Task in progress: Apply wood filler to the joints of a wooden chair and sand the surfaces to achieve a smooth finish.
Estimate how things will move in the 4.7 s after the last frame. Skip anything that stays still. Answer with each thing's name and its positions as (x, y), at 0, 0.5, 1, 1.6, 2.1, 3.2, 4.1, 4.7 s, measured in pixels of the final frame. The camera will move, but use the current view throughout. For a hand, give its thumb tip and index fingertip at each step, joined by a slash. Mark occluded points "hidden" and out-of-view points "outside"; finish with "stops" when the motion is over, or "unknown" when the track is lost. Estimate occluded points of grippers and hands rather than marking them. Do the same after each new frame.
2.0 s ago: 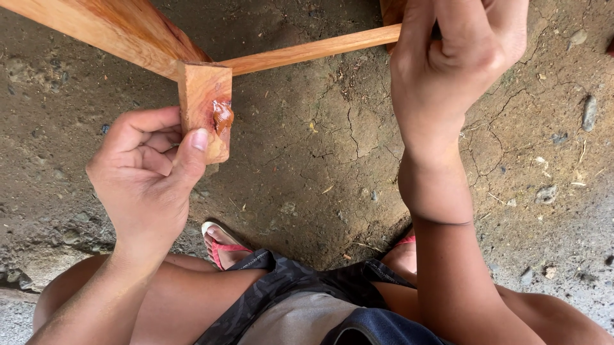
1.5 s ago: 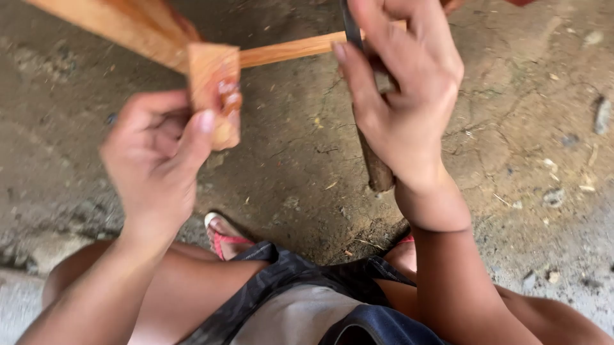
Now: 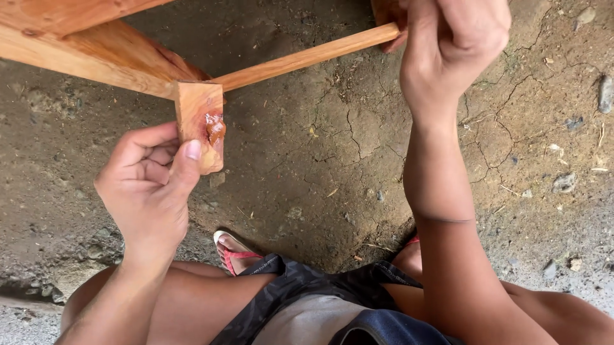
narrow chisel with a wooden handle: hidden hidden hidden hidden (363, 99) (502, 62) (362, 125) (282, 160)
left hand: (195, 143)/(179, 128) (198, 144)/(183, 127) (199, 144)/(183, 126) (197, 144)/(181, 127) (196, 145)/(179, 128) (194, 146)/(175, 129) (189, 141)/(172, 127) (210, 149)/(180, 136)
right hand: outside/(420, 32) outside/(422, 29) outside/(409, 29) outside (368, 6)/(370, 3) (442, 19)/(437, 43) (409, 13)/(400, 45) (260, 154)/(243, 143)

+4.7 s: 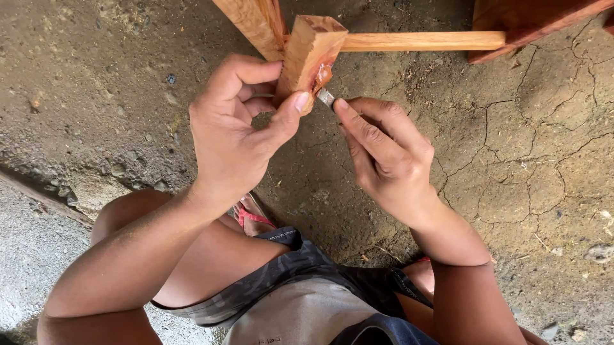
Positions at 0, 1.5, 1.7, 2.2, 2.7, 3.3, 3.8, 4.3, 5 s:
small wooden block with a blob of filler: (310, 63) (330, 78) (323, 73) (320, 72) (306, 84) (306, 82) (303, 79) (303, 79) (331, 76)
narrow chisel with a wooden handle: (369, 136) (375, 160) (394, 140) (393, 128) hidden hidden hidden (482, 112) (384, 149)
left hand: (304, 100)/(281, 77) (309, 97)/(308, 86) (309, 99)/(300, 83) (314, 101)/(297, 83) (296, 107)/(282, 86) (296, 104)/(282, 82) (295, 100)/(282, 78) (294, 100)/(281, 78) (307, 91)/(306, 90)
right hand: (345, 123)/(339, 105) (355, 137)/(344, 120) (364, 126)/(360, 109) (362, 120)/(353, 109) outside/(587, 49) outside/(603, 55) (609, 3)/(590, 50) outside/(531, 7) (352, 135)/(351, 120)

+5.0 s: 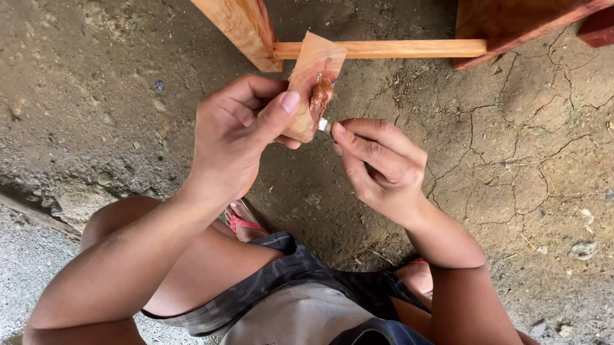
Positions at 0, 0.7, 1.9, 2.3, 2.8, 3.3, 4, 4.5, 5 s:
small wooden block with a blob of filler: (315, 86) (307, 86) (295, 91) (295, 91) (310, 75) (307, 75) (315, 83) (313, 81) (299, 94)
narrow chisel with a wooden handle: (369, 156) (405, 132) outside (499, 91) (412, 127) (358, 144) (369, 154) (388, 138) (473, 126)
left hand: (291, 101)/(291, 100) (296, 112)/(284, 88) (286, 109)/(273, 87) (285, 110)/(273, 88) (298, 103)/(283, 82) (302, 114)/(278, 87) (294, 100)/(294, 99) (305, 109)/(290, 89) (290, 119)/(275, 94)
right hand: (338, 143)/(337, 129) (390, 121)/(372, 110) (608, 36)/(604, 72) outside/(566, 52) (391, 108)/(397, 87) (341, 135)/(332, 117) (340, 145)/(338, 130) (360, 128)/(347, 119) (597, 10)/(582, 56)

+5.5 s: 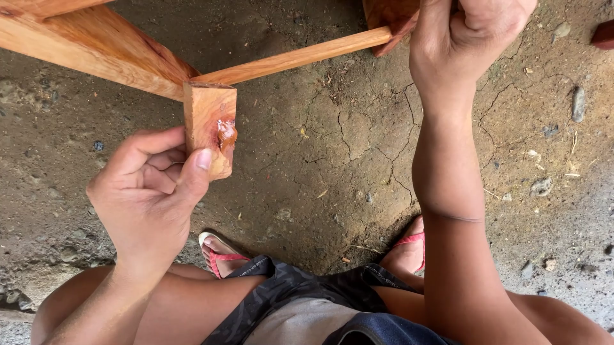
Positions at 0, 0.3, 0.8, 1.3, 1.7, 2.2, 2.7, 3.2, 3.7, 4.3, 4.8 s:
small wooden block with a blob of filler: (210, 130) (212, 130) (209, 130) (208, 132) (206, 131) (209, 130) (211, 115) (207, 116) (203, 119) (213, 117) (211, 126)
narrow chisel with a wooden handle: (458, 82) (511, 59) (376, 104) (439, 84) (487, 69) (370, 94) (313, 145) (298, 159) (304, 154) (310, 145) hidden
left hand: (206, 158)/(185, 136) (205, 159)/(184, 137) (203, 158)/(183, 136) (202, 159)/(181, 137) (201, 158)/(182, 137) (205, 157)/(184, 134) (212, 147)/(194, 130) (209, 142)/(194, 125) (192, 142)/(184, 132) (213, 144)/(195, 132) (207, 152)/(190, 135)
right hand: outside/(466, 36) (459, 11)/(466, 41) outside/(422, 48) outside/(462, 29) outside/(453, 41) outside/(397, 39) (287, 144)/(278, 129) (276, 159)/(268, 143) (289, 153)/(263, 150) (290, 142)/(263, 141) outside/(442, 32)

